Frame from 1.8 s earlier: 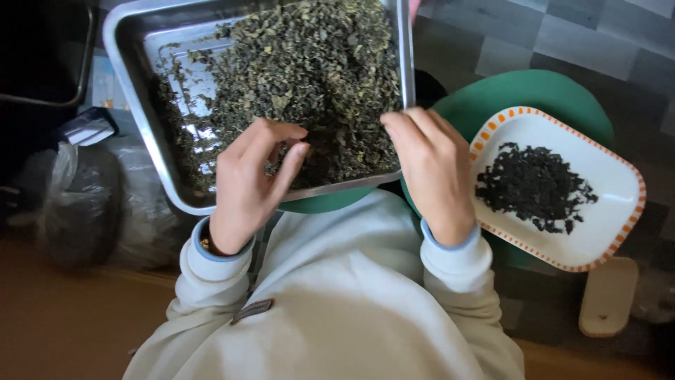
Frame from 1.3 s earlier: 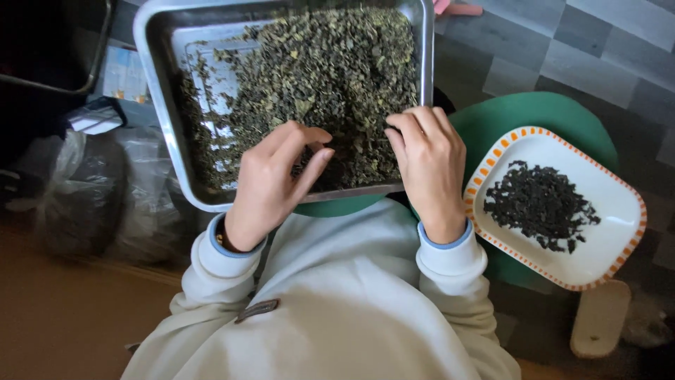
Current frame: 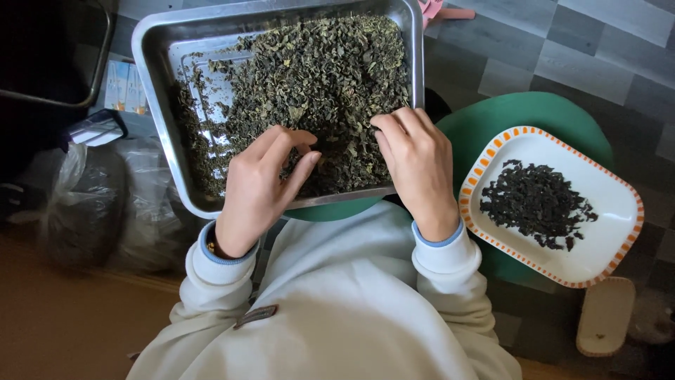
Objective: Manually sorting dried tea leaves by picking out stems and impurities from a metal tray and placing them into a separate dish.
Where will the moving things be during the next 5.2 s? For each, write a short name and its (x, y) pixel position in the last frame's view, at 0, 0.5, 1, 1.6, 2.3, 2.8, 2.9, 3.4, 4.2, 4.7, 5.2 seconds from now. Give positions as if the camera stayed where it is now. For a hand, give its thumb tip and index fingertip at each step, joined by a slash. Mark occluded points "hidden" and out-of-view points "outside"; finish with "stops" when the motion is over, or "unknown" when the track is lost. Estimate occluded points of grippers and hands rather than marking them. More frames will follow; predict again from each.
small dark tea stem: (374, 128) (375, 129) (360, 140) (356, 140) (359, 141) (359, 139) (359, 137) hidden hidden hidden hidden
left hand: (314, 149)/(314, 140) (319, 151)/(318, 144) (351, 139)/(361, 133) (350, 135)/(356, 137) (356, 142)/(359, 135) (357, 138)/(361, 130) (357, 139)/(359, 132) (352, 139)/(351, 135) (341, 142)/(332, 140) (319, 73)/(330, 65) (358, 142)/(360, 139)
right hand: (380, 130)/(373, 122) (375, 130)/(372, 126) (368, 136)/(366, 141) (363, 139)/(362, 137) (367, 142)/(366, 138) (374, 139)/(365, 136) (375, 138)/(365, 135) (377, 133)/(375, 130) (522, 193)/(513, 191) (574, 229)/(581, 221) (446, 219)/(448, 208)

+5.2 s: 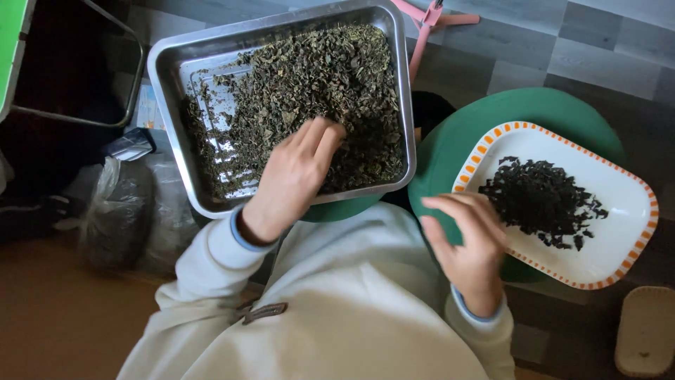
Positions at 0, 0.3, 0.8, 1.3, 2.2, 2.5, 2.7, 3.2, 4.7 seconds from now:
left hand: (338, 140)/(340, 137) (349, 185)/(354, 186) (352, 202)/(359, 201) (286, 186)/(256, 152) (297, 156)/(276, 116) (298, 150)/(280, 107) (297, 148)/(284, 110) (296, 146)/(297, 124) (306, 154)/(299, 126)
right hand: (425, 211)/(426, 200) (371, 207)/(370, 186) (380, 200)/(382, 199) (565, 211)/(567, 206) (501, 199)/(495, 202) (376, 181)/(378, 167) (336, 153)/(337, 139) (321, 144)/(322, 140) (371, 172)/(376, 161)

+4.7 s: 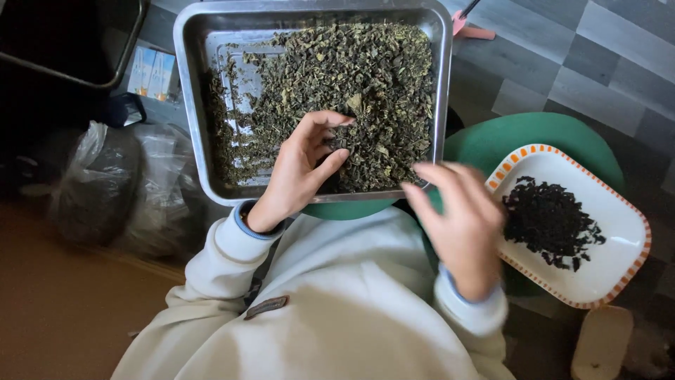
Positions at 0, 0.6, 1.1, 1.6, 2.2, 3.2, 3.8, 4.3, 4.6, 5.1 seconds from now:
pinch of dark tea leaf bits: hidden (347, 134) (346, 132) (349, 133) (350, 134) (353, 140) (357, 144) (351, 145) (361, 157) (360, 157)
left hand: (345, 150)/(344, 121) (347, 149)/(344, 118) (341, 143)/(338, 117) (341, 143)/(338, 119) (336, 139)/(339, 119) (345, 145)/(351, 128) (351, 145)/(354, 134) (342, 140)/(344, 131) (335, 136)/(337, 124) (339, 143)/(343, 134)
right hand: (413, 178)/(422, 167) (362, 140)/(361, 127) (362, 135)/(363, 126) (365, 135)/(365, 126) (368, 134)/(364, 126) (361, 140)/(361, 134) (363, 146)/(360, 136) (361, 146)/(350, 131) (375, 143)/(346, 128) (382, 144)/(346, 130)

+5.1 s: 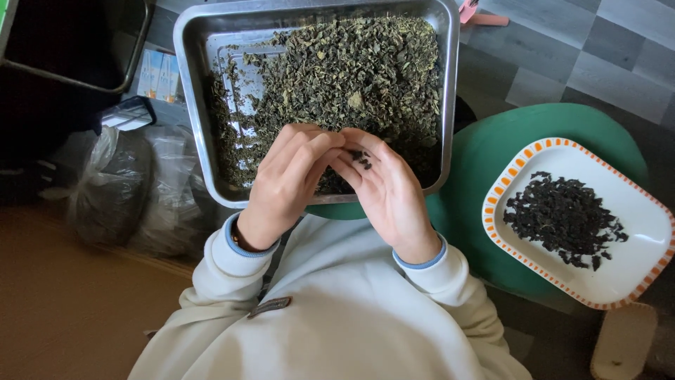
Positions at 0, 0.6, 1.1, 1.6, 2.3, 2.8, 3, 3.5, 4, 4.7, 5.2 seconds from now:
pinch of dark tea leaf bits: (361, 158) (370, 158) (365, 163) (365, 162) (371, 163) (371, 165) (372, 168) (375, 169) (377, 168) (378, 173) (378, 174)
left hand: (337, 146)/(341, 137) (332, 142)/(333, 129) (346, 145)/(342, 131) (336, 132)/(342, 123) (362, 165)/(353, 158) (361, 160)/(353, 152) (358, 159)/(352, 153) (355, 159)/(355, 157) (362, 168)/(369, 166) (357, 168)/(361, 169) (359, 165)/(376, 158)
right hand: (383, 144)/(346, 130) (398, 145)/(356, 127) (396, 151)/(349, 130) (398, 150)/(351, 127) (413, 149)/(354, 124) (412, 153)/(354, 124) (415, 153)/(356, 123) (419, 155)/(360, 125) (425, 160)/(365, 129) stops

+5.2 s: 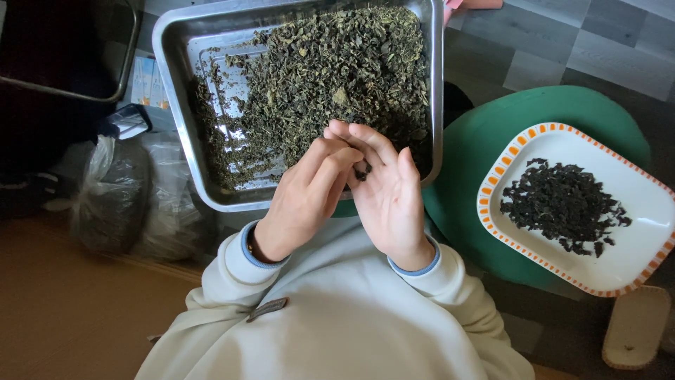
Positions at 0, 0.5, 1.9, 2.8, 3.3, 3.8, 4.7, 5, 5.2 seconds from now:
left hand: (343, 162)/(359, 154) (343, 159)/(360, 156) (350, 162)/(357, 158) (349, 160)/(349, 164) (352, 165)/(350, 163) (355, 162)/(349, 164) (341, 157)/(343, 149) (336, 153)/(341, 146) (342, 160)/(347, 155)
right hand: (407, 149)/(350, 127) (406, 147)/(351, 127) (407, 146)/(350, 128) (390, 147)/(340, 131) (393, 143)/(342, 130) (394, 144)/(346, 131) (391, 151)/(360, 132) (357, 168)/(359, 139) (355, 171)/(365, 151)

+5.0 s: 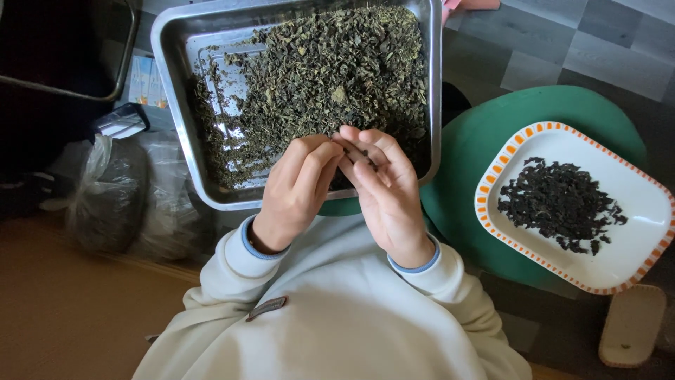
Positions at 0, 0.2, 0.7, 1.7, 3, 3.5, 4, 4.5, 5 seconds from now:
left hand: (335, 150)/(341, 143) (342, 157)/(346, 152) (342, 167)/(345, 163) (312, 139)/(295, 159) (315, 72)/(317, 64) (378, 107)/(380, 39) (352, 79)/(358, 68) (302, 67)/(342, 64) (328, 176)/(348, 157)
right hand: (357, 165)/(359, 136) (354, 168)/(364, 149) (356, 167)/(368, 158) outside/(667, 239) (627, 219)/(619, 209) (604, 226)/(600, 215) (595, 226)/(589, 217) (575, 216)/(571, 205) (534, 211)/(531, 200)

